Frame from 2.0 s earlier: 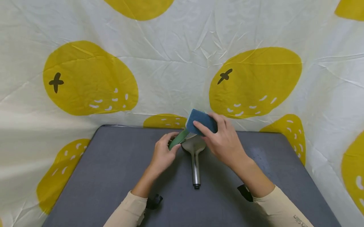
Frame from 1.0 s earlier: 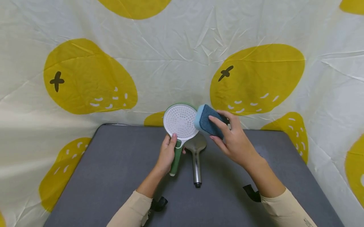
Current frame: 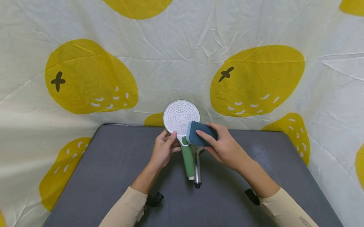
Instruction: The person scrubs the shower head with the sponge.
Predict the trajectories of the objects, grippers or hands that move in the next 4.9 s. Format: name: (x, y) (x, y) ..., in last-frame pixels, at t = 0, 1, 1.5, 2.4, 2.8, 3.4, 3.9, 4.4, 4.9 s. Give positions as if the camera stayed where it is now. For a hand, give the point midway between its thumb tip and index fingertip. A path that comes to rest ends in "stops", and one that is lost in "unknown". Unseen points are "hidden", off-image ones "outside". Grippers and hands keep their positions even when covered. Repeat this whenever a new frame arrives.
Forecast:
green shower head: (183, 134) (183, 131) (184, 128) (180, 130) (180, 125) (175, 126) (174, 125) (171, 123) (173, 126)
blue sponge: (201, 134) (193, 164) (191, 141) (188, 163) (188, 139) (194, 156) (189, 137) (194, 149) (181, 161)
left hand: (181, 131) (179, 125) (183, 127) (179, 123) (178, 125) (170, 123) (169, 123) (165, 121) (168, 122)
right hand: (204, 141) (196, 170) (195, 149) (195, 167) (192, 147) (200, 161) (194, 139) (199, 156) (186, 167)

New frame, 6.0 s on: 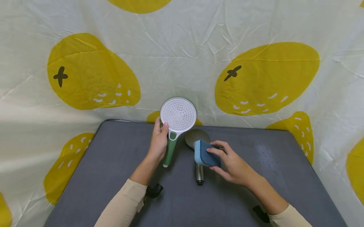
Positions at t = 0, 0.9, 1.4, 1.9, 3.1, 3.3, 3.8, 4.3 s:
green shower head: (175, 129) (173, 129) (184, 134) (189, 138) (186, 127) stops
blue sponge: (207, 154) (206, 154) (204, 142) (201, 130) (193, 140) (191, 143) (190, 169) (191, 141)
left hand: (169, 118) (177, 123) (182, 125) (190, 132) (187, 127) (185, 126) (183, 124) (186, 126)
right hand: (213, 159) (212, 159) (210, 148) (205, 135) (200, 146) (197, 148) (198, 171) (199, 145)

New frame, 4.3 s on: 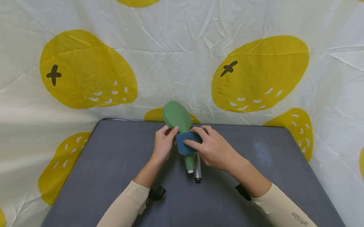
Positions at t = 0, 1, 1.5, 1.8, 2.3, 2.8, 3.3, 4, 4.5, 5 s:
green shower head: (182, 127) (181, 126) (177, 125) (172, 121) (175, 123) (174, 124) (176, 123) (174, 125) (171, 126) (168, 133)
blue sponge: (188, 143) (196, 146) (194, 147) (197, 158) (191, 158) (192, 163) (190, 163) (194, 165) (200, 161) (216, 150)
left hand: (182, 127) (177, 123) (171, 120) (166, 116) (169, 118) (168, 120) (169, 118) (167, 119) (166, 121) (164, 127)
right hand: (195, 147) (202, 150) (201, 150) (203, 160) (196, 163) (201, 168) (197, 168) (201, 172) (207, 168) (222, 155)

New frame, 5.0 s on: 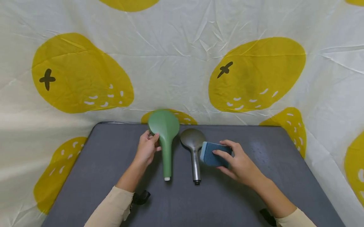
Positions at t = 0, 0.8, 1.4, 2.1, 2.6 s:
green shower head: (166, 137) (160, 150) (159, 152) stops
blue sponge: (214, 154) (232, 143) (239, 139) (235, 139) (232, 141)
left hand: (162, 131) (158, 144) (154, 145) stops
right hand: (220, 160) (235, 148) (243, 142) (240, 140) (238, 143)

